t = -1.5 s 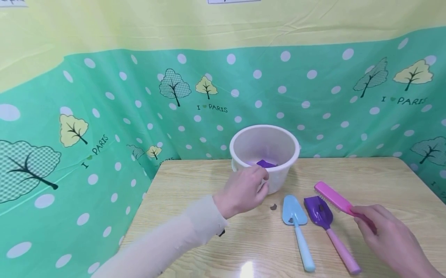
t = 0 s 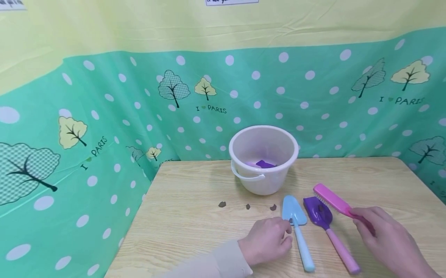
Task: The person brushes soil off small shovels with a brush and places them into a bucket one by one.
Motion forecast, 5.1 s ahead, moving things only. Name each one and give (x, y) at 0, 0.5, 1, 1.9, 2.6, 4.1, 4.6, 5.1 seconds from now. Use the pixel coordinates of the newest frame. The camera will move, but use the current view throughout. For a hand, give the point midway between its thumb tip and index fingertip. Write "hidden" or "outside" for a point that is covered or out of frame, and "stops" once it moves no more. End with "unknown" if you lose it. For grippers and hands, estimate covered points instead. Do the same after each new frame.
pink brush: (344, 208) (345, 209) (345, 210) (343, 211) (343, 212) (311, 223) (299, 231) (292, 234)
light blue shovel: (297, 228) (297, 228) (298, 228) (294, 227) (289, 229) (273, 233) (270, 233) (268, 233)
left hand: (289, 237) (301, 248) (312, 256) (290, 242) (283, 241) (266, 246) (263, 245) (263, 245)
right hand: (353, 220) (354, 222) (354, 223) (352, 224) (352, 225) (317, 236) (305, 243) (299, 247)

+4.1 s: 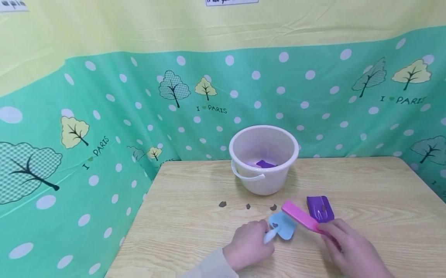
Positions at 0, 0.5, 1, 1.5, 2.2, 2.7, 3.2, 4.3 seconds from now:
pink brush: (311, 223) (299, 230) (292, 234) (293, 233) (299, 228) (303, 223) (307, 214) (285, 231)
light blue shovel: (273, 232) (269, 233) (268, 233) (267, 233) (265, 232) stops
right hand: (317, 236) (304, 242) (299, 246) (300, 246) (304, 242) (308, 234) (314, 226) (292, 243)

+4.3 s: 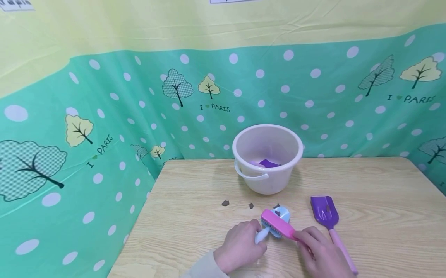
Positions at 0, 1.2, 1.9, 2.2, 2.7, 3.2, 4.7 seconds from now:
pink brush: (289, 231) (296, 218) (299, 212) (295, 211) (292, 212) (287, 213) (280, 216)
light blue shovel: (266, 232) (262, 233) (256, 234) (257, 233) (259, 233) (260, 232) (259, 229)
left hand: (260, 243) (254, 244) (250, 247) (252, 245) (257, 246) (260, 245) (261, 243)
right hand: (295, 243) (302, 228) (307, 223) (304, 223) (299, 223) (295, 223) (287, 226)

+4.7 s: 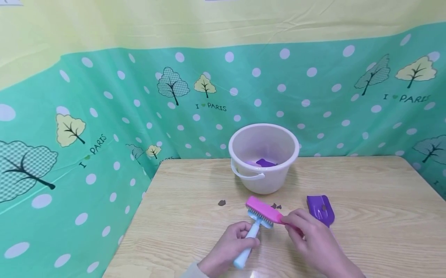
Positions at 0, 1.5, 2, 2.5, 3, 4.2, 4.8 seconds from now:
pink brush: (276, 216) (287, 211) (274, 224) (281, 218) (286, 214) (292, 213) (301, 208)
light blue shovel: (255, 229) (255, 232) (256, 234) (257, 233) (257, 234) (245, 226) (245, 196)
left hand: (257, 243) (256, 248) (258, 247) (258, 248) (256, 250) (245, 241) (241, 204)
right hand: (283, 226) (293, 222) (282, 235) (286, 228) (292, 226) (299, 222) (307, 217)

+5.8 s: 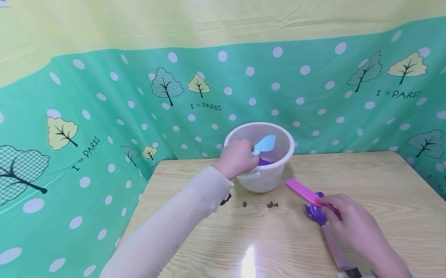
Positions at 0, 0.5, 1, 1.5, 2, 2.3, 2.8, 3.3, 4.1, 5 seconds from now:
pink brush: (313, 198) (317, 197) (317, 197) (319, 196) (326, 193) (332, 191) (339, 189) (355, 186) (364, 187) (359, 189)
light blue shovel: (254, 153) (267, 159) (268, 161) (262, 161) stops
left hand: (250, 160) (260, 162) (259, 162) (257, 159) (253, 156) (259, 167) (278, 207) (305, 234) (341, 248) (315, 237)
right hand: (321, 208) (324, 206) (324, 205) (328, 205) (335, 203) (342, 201) (349, 200) (367, 198) (376, 198) (370, 200)

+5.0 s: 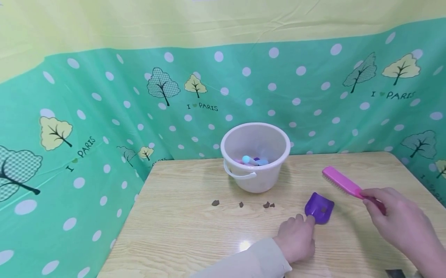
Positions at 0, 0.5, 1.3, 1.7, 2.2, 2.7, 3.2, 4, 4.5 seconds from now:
pink brush: (353, 189) (344, 190) (319, 190) (307, 194) (292, 198) (279, 207) (274, 212) (275, 211) (281, 207)
purple shovel with pink handle: (314, 219) (307, 222) (290, 224) (282, 223) (268, 213) (257, 217) (254, 217) stops
left hand: (310, 237) (299, 234) (282, 234) (274, 234) (262, 225) (250, 228) (246, 230) (246, 226) (244, 229)
right hand: (365, 200) (355, 201) (328, 201) (315, 204) (300, 210) (287, 217) (280, 222) (282, 221) (287, 217)

